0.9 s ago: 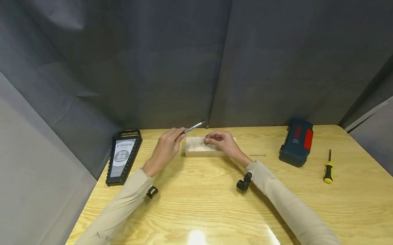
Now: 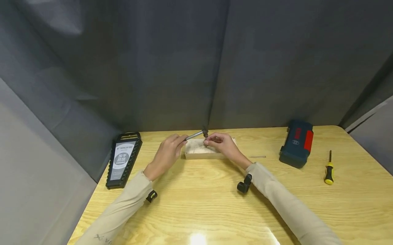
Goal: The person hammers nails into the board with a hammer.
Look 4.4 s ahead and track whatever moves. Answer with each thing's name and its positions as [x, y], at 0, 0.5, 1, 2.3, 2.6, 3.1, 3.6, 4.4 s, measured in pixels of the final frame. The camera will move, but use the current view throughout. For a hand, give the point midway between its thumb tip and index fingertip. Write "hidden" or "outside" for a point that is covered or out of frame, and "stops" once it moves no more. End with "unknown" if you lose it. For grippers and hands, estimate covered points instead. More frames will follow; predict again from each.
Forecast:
small claw hammer: [190, 137] [189, 138] [190, 137] [187, 123] [188, 121] [190, 131] [188, 139] [188, 125]
left hand: [193, 139] [192, 139] [191, 135] [190, 127] [191, 125] [193, 132] [192, 141] [191, 130]

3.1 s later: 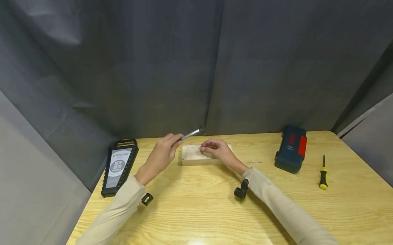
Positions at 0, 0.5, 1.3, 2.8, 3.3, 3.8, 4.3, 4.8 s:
small claw hammer: [186, 137] [185, 145] [184, 131] [181, 127] [185, 143] [186, 144] [183, 133] [186, 145]
left hand: [189, 138] [188, 146] [187, 136] [184, 132] [189, 146] [190, 147] [188, 138] [190, 148]

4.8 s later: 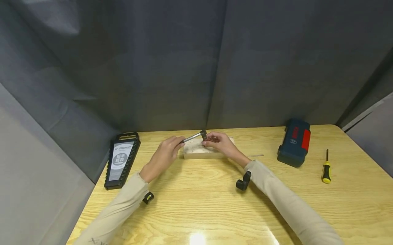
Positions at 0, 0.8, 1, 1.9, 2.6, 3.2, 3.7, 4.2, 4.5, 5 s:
small claw hammer: [188, 139] [184, 125] [188, 139] [187, 139] [182, 125] [188, 139] stops
left hand: [191, 142] [188, 129] [190, 137] [190, 141] [187, 130] [191, 141] [190, 141] [189, 140] [188, 143] [190, 143]

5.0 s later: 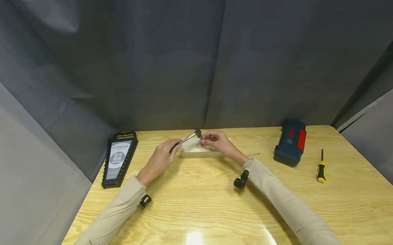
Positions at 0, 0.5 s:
right hand: [207, 140] [218, 135]

